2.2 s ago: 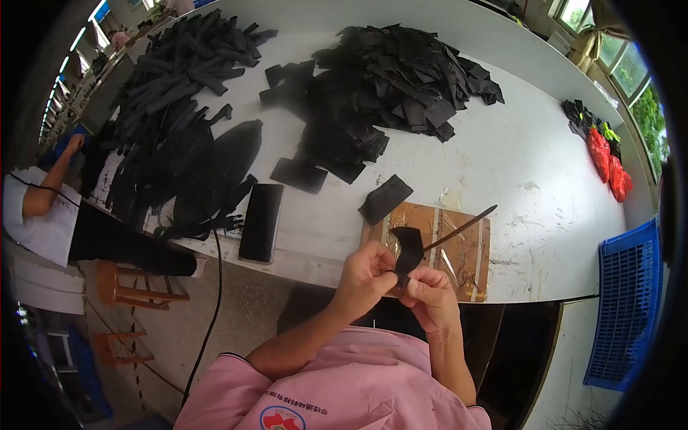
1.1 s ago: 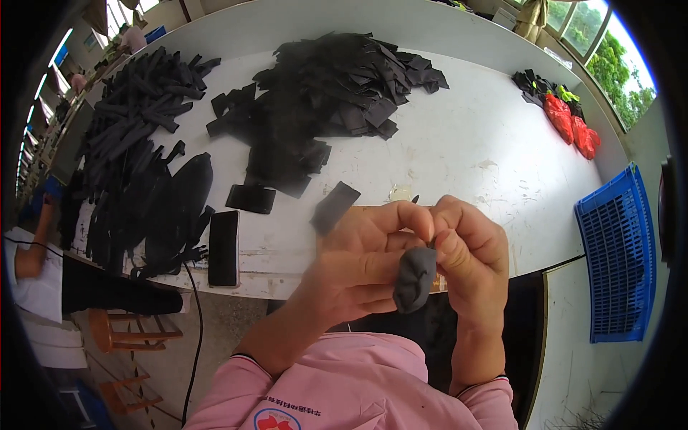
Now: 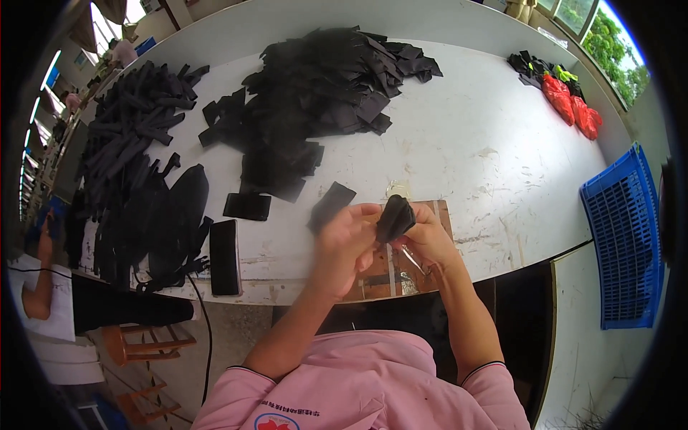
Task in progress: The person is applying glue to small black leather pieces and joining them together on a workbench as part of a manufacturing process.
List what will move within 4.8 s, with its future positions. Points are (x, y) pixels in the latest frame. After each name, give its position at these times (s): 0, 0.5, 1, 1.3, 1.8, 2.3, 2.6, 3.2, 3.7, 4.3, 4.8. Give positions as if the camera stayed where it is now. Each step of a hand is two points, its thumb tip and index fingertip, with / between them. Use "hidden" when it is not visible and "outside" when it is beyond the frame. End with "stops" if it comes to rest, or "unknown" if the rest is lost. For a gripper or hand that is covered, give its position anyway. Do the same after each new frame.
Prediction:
black leather piece: (394, 218) (376, 204) (404, 206) (409, 210) (474, 166) (462, 316) hidden hidden hidden hidden hidden
black leather piece: (331, 205) (331, 205) (331, 205) (331, 205) (331, 205) (329, 194) (349, 229) (368, 255) (385, 266) stops
left hand: (378, 223)/(379, 204) (352, 213)/(357, 200) (411, 224)/(409, 213) (405, 210)/(410, 201) (337, 191)/(338, 182) (321, 195)/(316, 197) (348, 244)/(356, 235) (343, 244)/(365, 233) (368, 268)/(364, 264) (387, 274)/(382, 272) (378, 274)/(378, 261)
right hand: (393, 215)/(390, 227) (389, 226)/(402, 221) (389, 236)/(392, 235) (392, 233)/(400, 233) (427, 208)/(419, 211) (452, 327)/(451, 338) (366, 288)/(379, 260) (371, 265)/(379, 262) (383, 272)/(393, 268) (388, 275)/(392, 272) (388, 266)/(389, 267)

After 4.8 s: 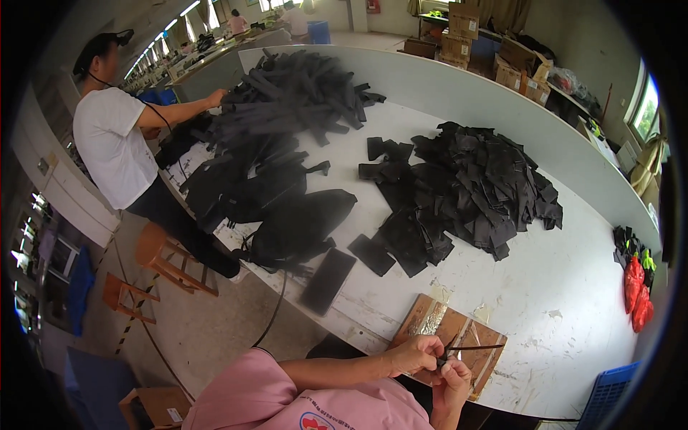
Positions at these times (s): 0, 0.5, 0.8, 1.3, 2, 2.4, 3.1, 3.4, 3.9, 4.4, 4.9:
black leather piece: (442, 362) (454, 376) (464, 372) (482, 365) (486, 343) (490, 353) (484, 345) (490, 355) (489, 339) (560, 366) (453, 428)
left hand: (438, 367)/(443, 359) (445, 382)/(458, 372) (459, 379)/(462, 371) (461, 362)/(466, 357) (464, 332)/(477, 326) (474, 356)/(482, 332) (469, 341)/(472, 336) (480, 366)/(482, 359) (477, 322)/(480, 326) (444, 289)/(446, 288) (437, 251)/(430, 232)
right hand: (447, 366)/(446, 366) (463, 365)/(456, 367) (472, 371)/(468, 374) (473, 368)/(474, 373) (484, 337)/(474, 349) (481, 339)/(473, 347) (456, 355)/(466, 355) (453, 358)/(457, 353) (452, 353)/(465, 359) (532, 374)/(509, 378) (448, 427)/outside

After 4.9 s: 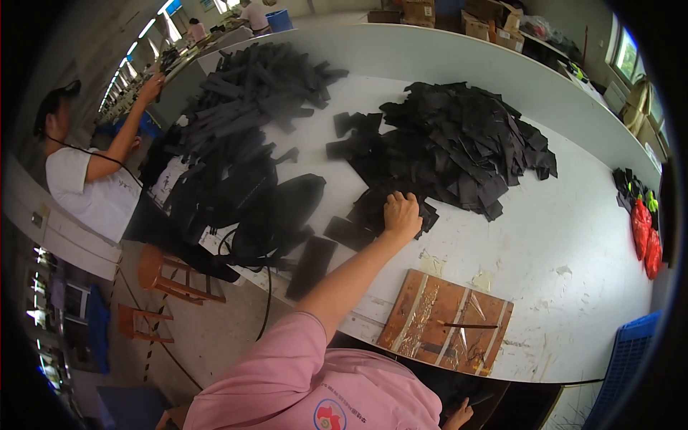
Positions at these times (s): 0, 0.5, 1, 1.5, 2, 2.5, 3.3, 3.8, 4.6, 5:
bunch of black leather pieces: (392, 215) (375, 222) (371, 228) stops
black leather piece: hidden hidden (394, 227) (407, 320) (406, 352) (421, 313) (419, 304) (436, 325) (452, 355) (464, 325)
left hand: (418, 218)/(407, 200) (414, 234)/(395, 217) (384, 225)/(382, 218) (395, 305)/(407, 302) (399, 336)/(403, 331) (404, 317)/(406, 315) (413, 327)/(410, 316) (414, 330)/(417, 315) (449, 345)/(455, 326) (458, 314)/(473, 304)
right hand: (468, 397)/(459, 407) (459, 386)/(453, 396) (446, 382)/(449, 386) (412, 318)/(415, 315) (409, 344)/(411, 338) (414, 331)/(421, 326) (429, 330)/(430, 324) (435, 335)/(432, 336) (468, 347)/(464, 354) (477, 313)/(469, 325)

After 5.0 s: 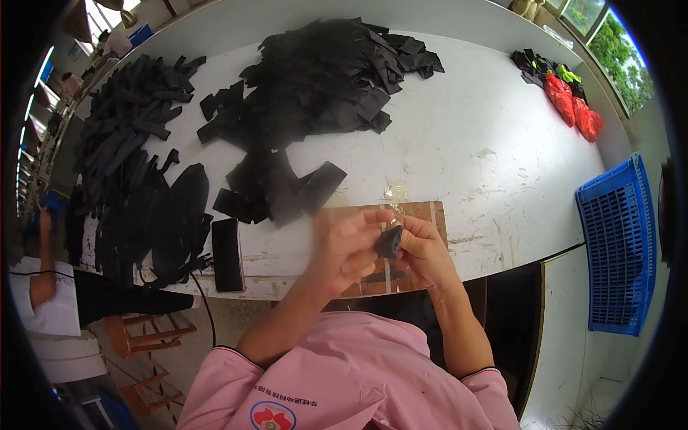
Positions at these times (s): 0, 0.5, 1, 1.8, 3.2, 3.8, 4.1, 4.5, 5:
black leather piece: (388, 241) (384, 240) (377, 230) (406, 238) hidden hidden hidden hidden hidden
black leather piece: (320, 186) (320, 186) (320, 186) (320, 186) (341, 237) (367, 297) (349, 278) (333, 245) (341, 236)
left hand: (373, 232)/(388, 216) (368, 236)/(377, 215) (368, 239)/(368, 230) (402, 237)/(402, 222) (336, 239)/(332, 227) (341, 284)/(344, 282) (336, 288)/(333, 286) (336, 276)/(334, 273) (340, 266)/(333, 250)
right hand: (396, 222)/(394, 239) (389, 222)/(388, 237) (380, 250)/(398, 239) (385, 247)/(393, 242) (429, 311)/(431, 317) (364, 288)/(366, 284) (353, 275)/(358, 257) (349, 275)/(346, 267) (347, 262)/(349, 265)

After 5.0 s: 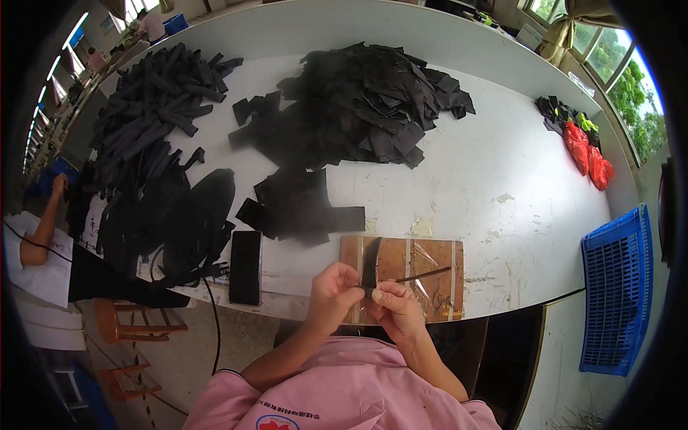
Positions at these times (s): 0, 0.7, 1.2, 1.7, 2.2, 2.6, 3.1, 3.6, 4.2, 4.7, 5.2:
black leather piece: (371, 266) (391, 294) (425, 313) (421, 265) (414, 259) (430, 274) (420, 275) (422, 269) (422, 270) (426, 275) (417, 267)
left hand: (367, 295)/(362, 279) (381, 316)/(386, 293) (408, 294)/(410, 272) (404, 263)/(420, 248) (397, 238)/(415, 230) (419, 267)/(424, 246) (416, 265)/(415, 242) (426, 275)/(428, 266) (430, 279)/(438, 276) (436, 279)/(437, 273) (405, 254)/(418, 250)
right hand: (375, 292)/(376, 295) (400, 295)/(398, 299) (434, 300)/(437, 305) (439, 249)/(431, 269) (427, 247)/(426, 266) (430, 253)/(427, 269) (422, 258)/(419, 271) (413, 288)/(424, 280) (415, 282)/(415, 272) (408, 286)/(409, 276) (407, 285)/(423, 285)

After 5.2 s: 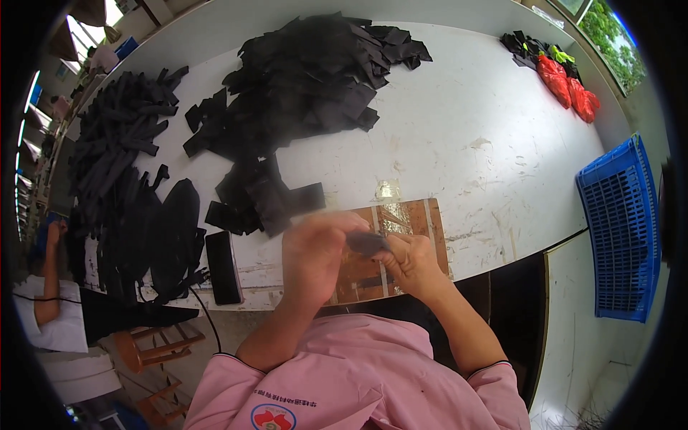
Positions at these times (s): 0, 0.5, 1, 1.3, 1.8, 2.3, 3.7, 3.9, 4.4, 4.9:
black leather piece: (367, 243) (399, 246) (376, 247) (384, 245) (416, 225) (469, 306) hidden hidden hidden hidden
black leather piece: (271, 211) (271, 211) (271, 211) (271, 211) (271, 211) (274, 216) (368, 282) (371, 282) (354, 289) (344, 290)
left hand: (335, 235)/(353, 227) (387, 248)/(388, 233) (365, 246)/(365, 235) (377, 243)/(380, 235) (360, 238)/(364, 224) (270, 208)/(256, 206) (355, 296)/(354, 293) (349, 296)/(351, 290) (356, 298)/(353, 295) (343, 304)/(339, 286)
right hand: (371, 260)/(389, 257) (379, 256)/(392, 254) (378, 249)/(391, 249) (382, 255)/(394, 254) (398, 244)/(403, 239) (459, 314)/(455, 329) (383, 293)/(376, 285) (385, 292)/(376, 284) (358, 314)/(364, 291) (358, 292)/(359, 288)

